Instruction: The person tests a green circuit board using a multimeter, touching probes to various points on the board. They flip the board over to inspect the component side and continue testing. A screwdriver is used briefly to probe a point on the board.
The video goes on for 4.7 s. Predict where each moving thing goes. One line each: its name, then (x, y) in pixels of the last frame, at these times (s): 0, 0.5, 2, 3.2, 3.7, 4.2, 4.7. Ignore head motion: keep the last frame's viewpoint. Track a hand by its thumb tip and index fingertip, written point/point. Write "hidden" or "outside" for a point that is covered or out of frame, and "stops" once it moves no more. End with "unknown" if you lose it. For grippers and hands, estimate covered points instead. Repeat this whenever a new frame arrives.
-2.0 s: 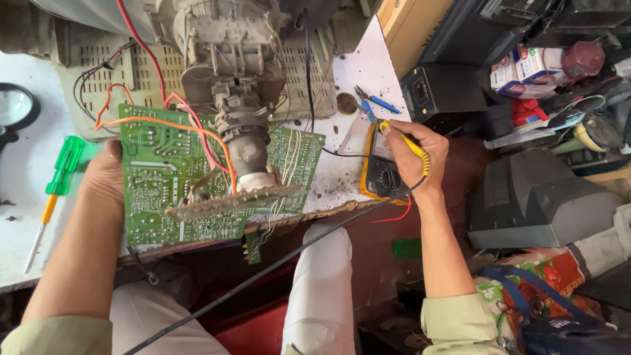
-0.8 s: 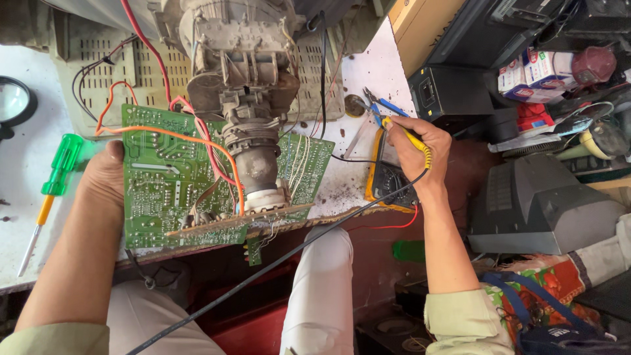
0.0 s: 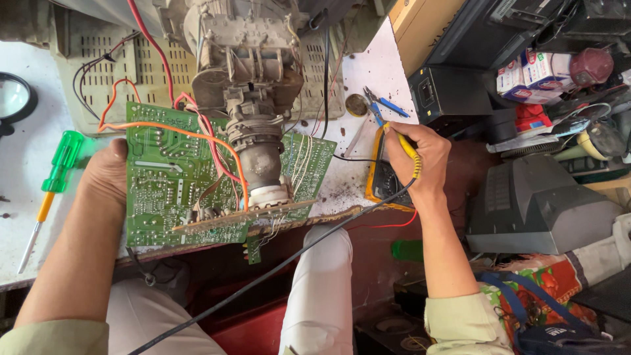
large green circuit board: (209, 176) (211, 175) (236, 158) stops
yellow-handled soldering iron: (391, 131) (389, 134) (312, 194) (301, 208) (302, 210) (299, 213) (317, 194)
left hand: (117, 139)/(160, 132) (120, 136)/(166, 131) (161, 120)/(208, 113) stops
right hand: (391, 130)/(393, 122) (388, 132)/(392, 125) (326, 197)/(319, 190) (316, 211)/(313, 212) (312, 218)/(312, 208) (309, 223)/(310, 211) (330, 195)/(325, 195)

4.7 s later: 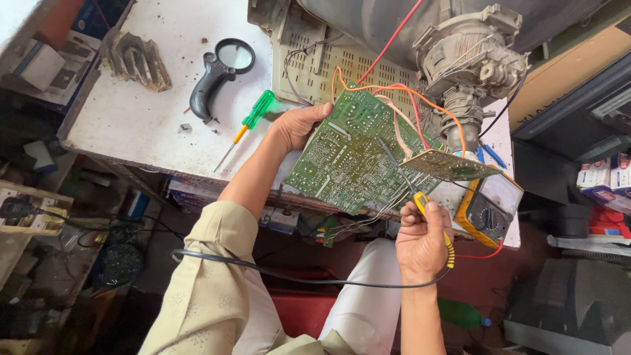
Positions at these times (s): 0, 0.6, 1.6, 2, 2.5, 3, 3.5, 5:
yellow-handled soldering iron: (421, 202) (421, 206) (405, 207) (400, 211) (398, 213) (390, 215) (400, 223) (395, 216)
right hand: (433, 206)/(428, 205) (434, 209)/(426, 209) (418, 212)/(413, 213) (410, 219)/(408, 216) (407, 220)/(405, 217) (397, 222)/(395, 221) (405, 232)/(409, 226) (389, 227)/(390, 222)

